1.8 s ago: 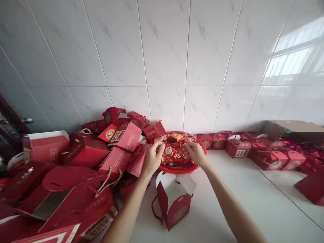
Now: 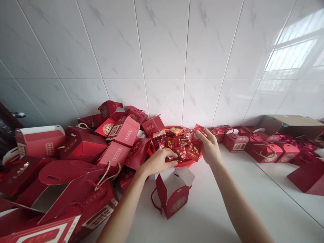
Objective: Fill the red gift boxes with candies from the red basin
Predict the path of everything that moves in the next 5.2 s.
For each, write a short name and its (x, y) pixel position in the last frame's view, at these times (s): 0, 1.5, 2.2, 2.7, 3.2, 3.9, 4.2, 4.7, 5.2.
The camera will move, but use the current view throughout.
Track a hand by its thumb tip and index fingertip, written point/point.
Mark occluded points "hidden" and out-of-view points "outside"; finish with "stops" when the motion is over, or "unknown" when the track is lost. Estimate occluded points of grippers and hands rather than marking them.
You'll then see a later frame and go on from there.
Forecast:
red gift box with gold emblem and cord handles: (174, 193) (174, 193) (174, 193) (173, 196) (186, 201) (188, 201) (189, 202) (189, 201) (188, 199)
bunch of red candy packets: (198, 135) (195, 150) (188, 163) (187, 169) (186, 196) (192, 193) (191, 198) stops
handful of small red wrapped candies: (171, 158) (180, 152) (168, 159) hidden hidden (179, 187) (180, 190) (180, 193) (180, 195)
left hand: (178, 161)/(179, 158) (183, 157)/(182, 148) (177, 164)/(176, 159) (168, 180)/(167, 174) (164, 186)/(174, 180) (176, 180)/(181, 177) (177, 181)/(179, 181) (179, 190)/(183, 190) (173, 185)/(180, 190)
right hand: (196, 130)/(195, 131) (191, 135)/(190, 136) (181, 147)/(181, 148) (182, 148)/(183, 149) (177, 174)/(178, 174) (187, 176)/(184, 176) (188, 180)/(184, 179) (205, 187)/(203, 185) (198, 179)/(198, 181)

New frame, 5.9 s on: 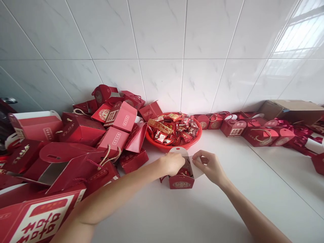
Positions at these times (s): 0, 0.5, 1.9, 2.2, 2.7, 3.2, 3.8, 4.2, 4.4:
red gift box with gold emblem and cord handles: (181, 174) (181, 172) (182, 172) (183, 173) (182, 171) (180, 171) (195, 165) (200, 166) (201, 168)
left hand: (170, 170)/(175, 174) (170, 159)/(170, 155) (175, 163)/(174, 155) (179, 169)/(179, 165) (176, 167)/(178, 161) (172, 146)/(175, 140) (191, 151)/(189, 136) (191, 158)/(192, 157) (192, 160)/(193, 159)
right hand: (193, 160)/(194, 162) (192, 158)/(196, 157) (187, 166)/(188, 162) (187, 162)/(187, 153) (195, 152)/(199, 159) (187, 147)/(190, 150) (190, 146)/(194, 148) (193, 147)/(200, 149) (190, 150)/(197, 150)

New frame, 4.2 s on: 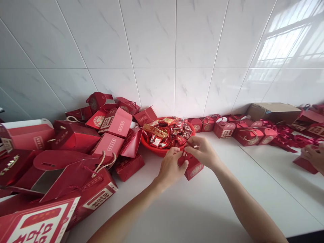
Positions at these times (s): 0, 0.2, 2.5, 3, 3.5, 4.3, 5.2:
red gift box with gold emblem and cord handles: (192, 165) (193, 167) (234, 138) stops
red gift box with gold emblem and cord handles: (57, 178) (57, 178) (57, 178) (57, 178) (156, 178) (174, 180) (162, 183)
left hand: (186, 160)/(186, 159) (186, 162)/(187, 161) (126, 162)/(132, 154) unknown
right hand: (186, 148)/(192, 150) (184, 152)/(190, 151) (181, 175)/(182, 179) (178, 178)/(181, 182) (182, 168)/(182, 171) (182, 158)/(188, 161) (175, 189)/(161, 183)

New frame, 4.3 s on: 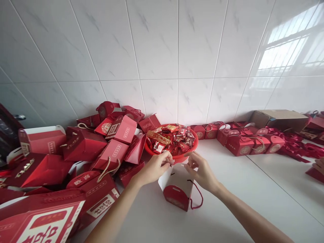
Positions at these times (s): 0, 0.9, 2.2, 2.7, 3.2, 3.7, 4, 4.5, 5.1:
red gift box with gold emblem and cord handles: (178, 188) (164, 191) (164, 182) stops
bunch of red and gold candy packets: hidden hidden hidden hidden hidden hidden hidden (176, 136) (185, 132)
left hand: (171, 164)/(171, 166) (158, 168)/(165, 174) (156, 170)/(158, 159) (161, 149)/(162, 148) (162, 150)/(163, 145) (160, 146)/(162, 140) (166, 151)/(166, 153) (159, 135)/(161, 139) (166, 150)/(172, 148)
right hand: (185, 165)/(192, 168) (178, 198)/(164, 191) (183, 145)/(183, 147) (180, 139)/(182, 142) (175, 136)/(177, 138) (176, 136)/(178, 138) (176, 135)/(178, 138) (176, 135)/(177, 138) (184, 127)/(185, 132)

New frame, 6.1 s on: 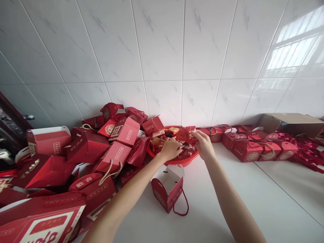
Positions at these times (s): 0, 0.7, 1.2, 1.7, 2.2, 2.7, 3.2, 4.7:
red gift box with gold emblem and cord handles: (168, 189) (168, 189) (168, 189) (168, 189) (168, 189) (168, 189) (168, 192) (175, 199)
bunch of red and gold candy packets: (190, 134) (184, 136) (175, 145) (161, 154) (177, 149) (175, 147) (167, 167) (176, 195)
red and white wrapped candies: hidden (166, 142) (161, 144) (153, 147) (165, 162) (165, 179) (165, 190) hidden
left hand: (181, 149)/(181, 151) (168, 142)/(169, 140) (162, 142)/(163, 143) (155, 144)/(154, 150) (168, 162)/(164, 170) (161, 184)/(164, 175) (152, 197)/(160, 175) (165, 205)/(170, 185)
right hand: (191, 131)/(192, 135) (187, 133)/(188, 137) (178, 142)/(179, 147) (164, 163)/(167, 163) (176, 147)/(178, 144) (178, 146)/(177, 132) (172, 169)/(172, 164) (188, 189)/(189, 186)

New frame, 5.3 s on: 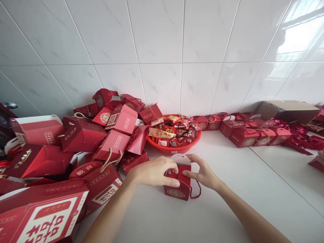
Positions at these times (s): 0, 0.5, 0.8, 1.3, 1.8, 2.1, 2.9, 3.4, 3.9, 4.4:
red gift box with gold emblem and cord handles: (178, 181) (177, 182) (177, 182) (178, 173) (179, 167) (183, 172) (191, 168) (225, 146) (219, 129) (218, 128)
left hand: (179, 186)/(177, 176) (172, 176)/(171, 166) (174, 179)/(175, 173) (173, 170)/(172, 166) (173, 145)/(174, 140) (185, 157)/(187, 142) (192, 161)/(187, 155) (199, 179)/(200, 181) (199, 182)/(201, 185) (198, 183)/(201, 185)
right hand: (182, 171)/(180, 159) (184, 171)/(181, 173) (187, 162)/(188, 164) (190, 162)/(193, 168) (181, 150)/(189, 155) (174, 157)/(182, 157) (189, 141)/(194, 148) (227, 121)/(229, 128) (221, 124)/(223, 122) (214, 136)/(212, 133)

